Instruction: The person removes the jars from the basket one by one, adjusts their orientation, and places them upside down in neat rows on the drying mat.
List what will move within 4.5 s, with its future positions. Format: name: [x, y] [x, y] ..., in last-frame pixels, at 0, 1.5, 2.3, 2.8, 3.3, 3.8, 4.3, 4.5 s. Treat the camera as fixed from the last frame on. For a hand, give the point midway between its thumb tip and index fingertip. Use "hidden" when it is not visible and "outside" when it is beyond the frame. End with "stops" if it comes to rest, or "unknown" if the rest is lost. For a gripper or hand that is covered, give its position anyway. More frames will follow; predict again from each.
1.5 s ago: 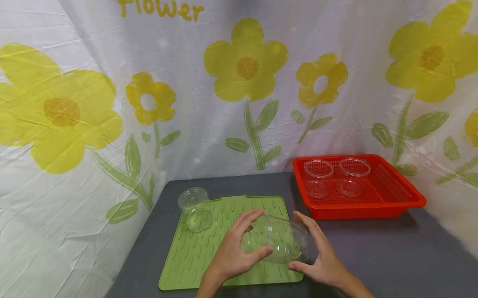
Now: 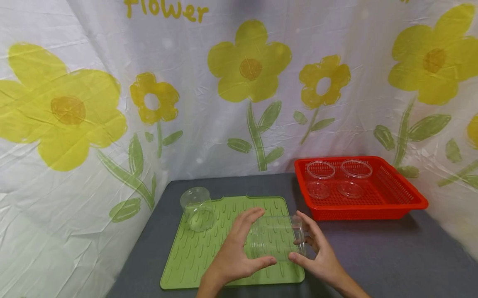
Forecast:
clear plastic jar: [277, 238] [268, 229] [269, 230] [270, 225] [263, 214] [246, 208] [238, 205] [235, 204]
left hand: [267, 233] [258, 229] [207, 227] [193, 239] [193, 247] stops
right hand: [288, 231] [271, 226] [272, 224] [270, 220] [261, 210] [245, 201] [236, 198] [233, 197]

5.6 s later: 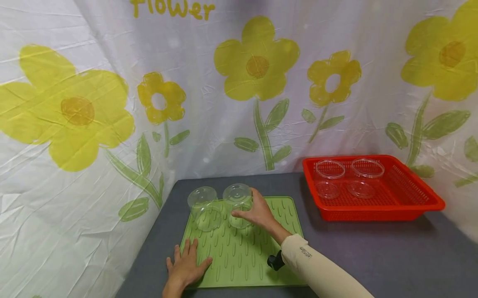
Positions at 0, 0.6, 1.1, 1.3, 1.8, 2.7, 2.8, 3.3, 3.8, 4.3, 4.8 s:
right hand: [237, 198] [246, 197] [259, 195] [268, 188] [295, 173] [330, 167] [329, 167] [329, 171] [329, 171] [331, 169] [335, 164]

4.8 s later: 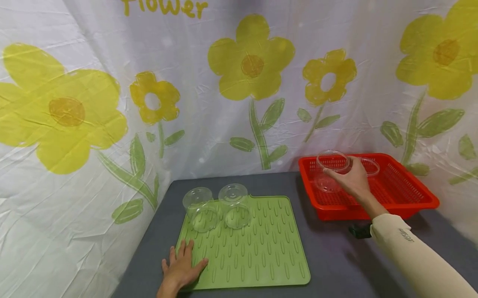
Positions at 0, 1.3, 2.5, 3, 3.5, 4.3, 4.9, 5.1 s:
clear plastic jar: [331, 172] [328, 176] [278, 233] [274, 230] [274, 231] [277, 237] [275, 241] [275, 241]
left hand: [197, 249] [193, 236] [268, 228] [261, 225] [258, 225] [268, 228] [270, 232] [264, 230]
right hand: [330, 163] [332, 171] [278, 228] [279, 229] [277, 232] [274, 240] [275, 243] [282, 239]

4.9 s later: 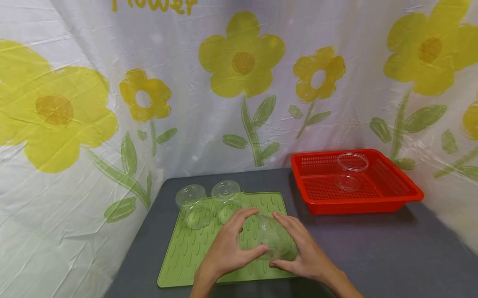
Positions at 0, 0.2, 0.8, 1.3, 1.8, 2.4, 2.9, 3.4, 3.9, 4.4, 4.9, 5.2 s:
clear plastic jar: [265, 235] [265, 236] [270, 232] [268, 230] [270, 229] [268, 223] [267, 214] [270, 203] [266, 198] [263, 199] stops
left hand: [261, 226] [255, 225] [246, 221] [253, 223] [270, 232] [260, 223] [238, 221] [198, 229] [196, 249] [197, 249] unknown
right hand: [267, 237] [273, 234] [278, 222] [279, 220] [273, 221] [271, 218] [267, 209] [269, 196] [265, 190] stops

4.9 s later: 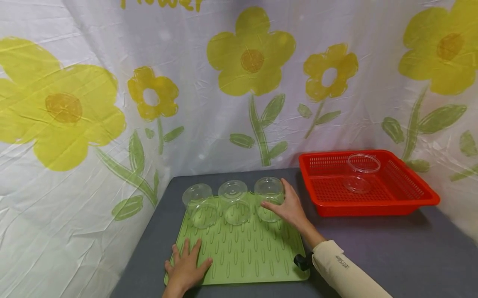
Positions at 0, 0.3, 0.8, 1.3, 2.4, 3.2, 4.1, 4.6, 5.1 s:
clear plastic jar: [361, 174] [361, 174] [361, 174] [361, 174] [361, 174] [358, 172] [357, 172] [351, 166] [344, 158]
right hand: [268, 189] [269, 189] [287, 176] [324, 158] [368, 159] [367, 158] [356, 165] unknown

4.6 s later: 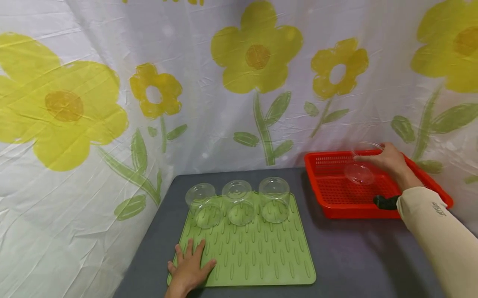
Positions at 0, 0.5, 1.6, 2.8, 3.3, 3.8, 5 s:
clear plastic jar: [361, 167] [354, 159] [301, 197] [277, 216] [277, 220] [281, 226] [279, 235]

